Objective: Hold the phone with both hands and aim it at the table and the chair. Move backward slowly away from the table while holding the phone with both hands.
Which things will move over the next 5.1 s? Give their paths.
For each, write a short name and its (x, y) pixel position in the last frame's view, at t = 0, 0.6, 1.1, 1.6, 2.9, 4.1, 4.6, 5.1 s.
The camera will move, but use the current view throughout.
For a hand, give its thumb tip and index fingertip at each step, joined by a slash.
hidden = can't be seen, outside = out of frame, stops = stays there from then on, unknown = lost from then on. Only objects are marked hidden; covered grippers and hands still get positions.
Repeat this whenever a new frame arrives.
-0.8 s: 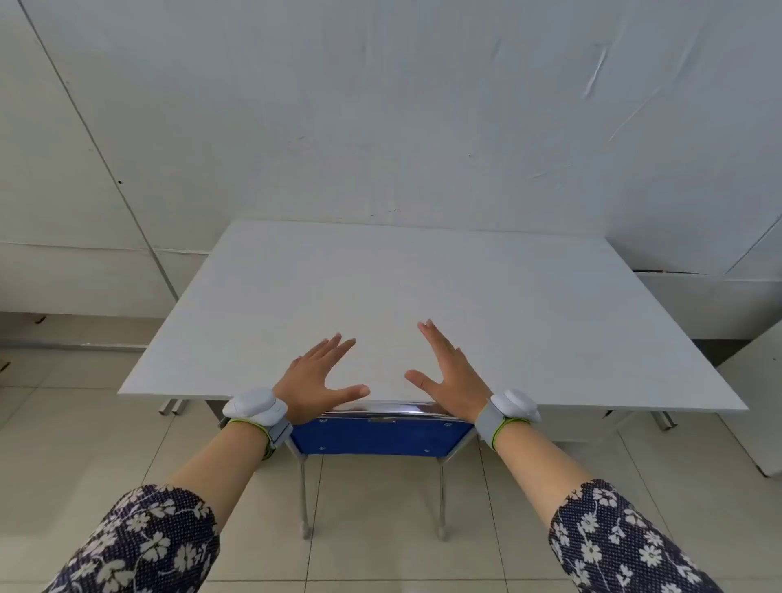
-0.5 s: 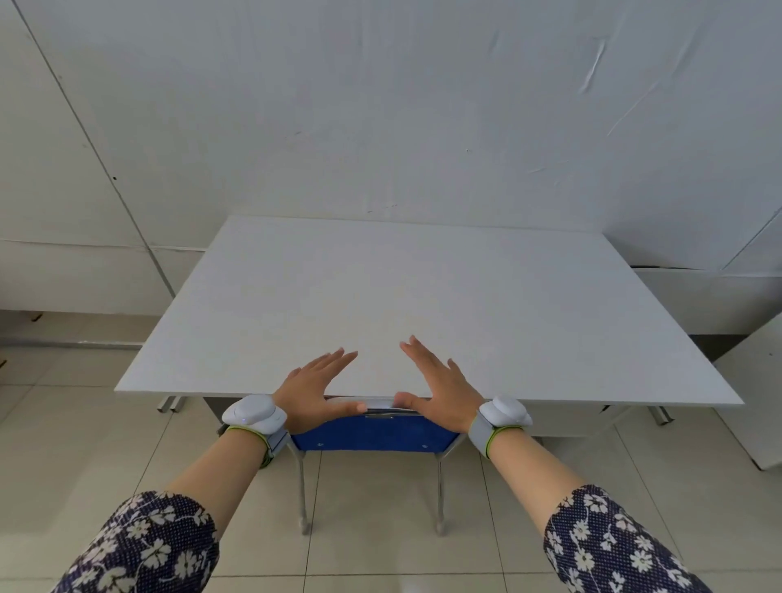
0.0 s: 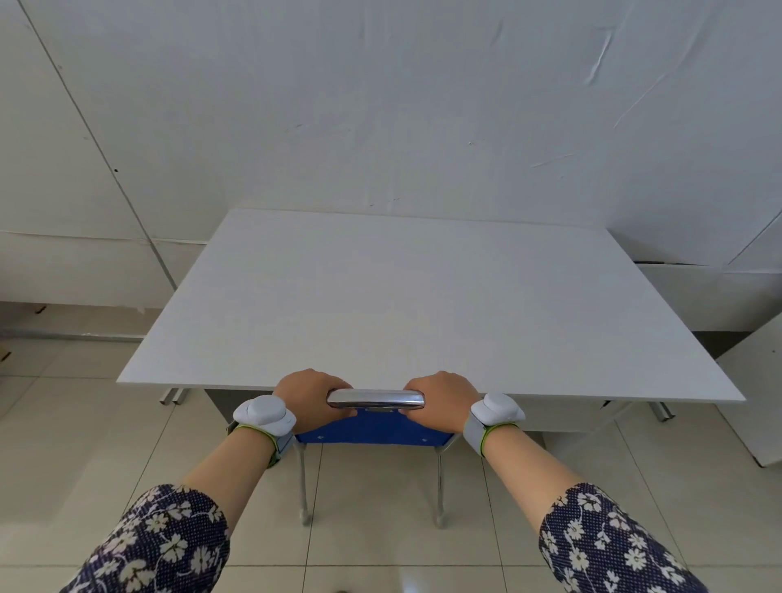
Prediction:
blue chair with chrome frame: (376, 425) (376, 427) (382, 448) (380, 516) outside outside outside outside
left hand: (356, 407)/(356, 394) (357, 402)/(356, 396) (360, 421)/(357, 413) (362, 484)/(358, 472) outside outside outside outside
right hand: (401, 404)/(405, 404) (406, 404)/(411, 407) (407, 424)/(418, 427) (409, 484)/(424, 487) outside outside outside outside

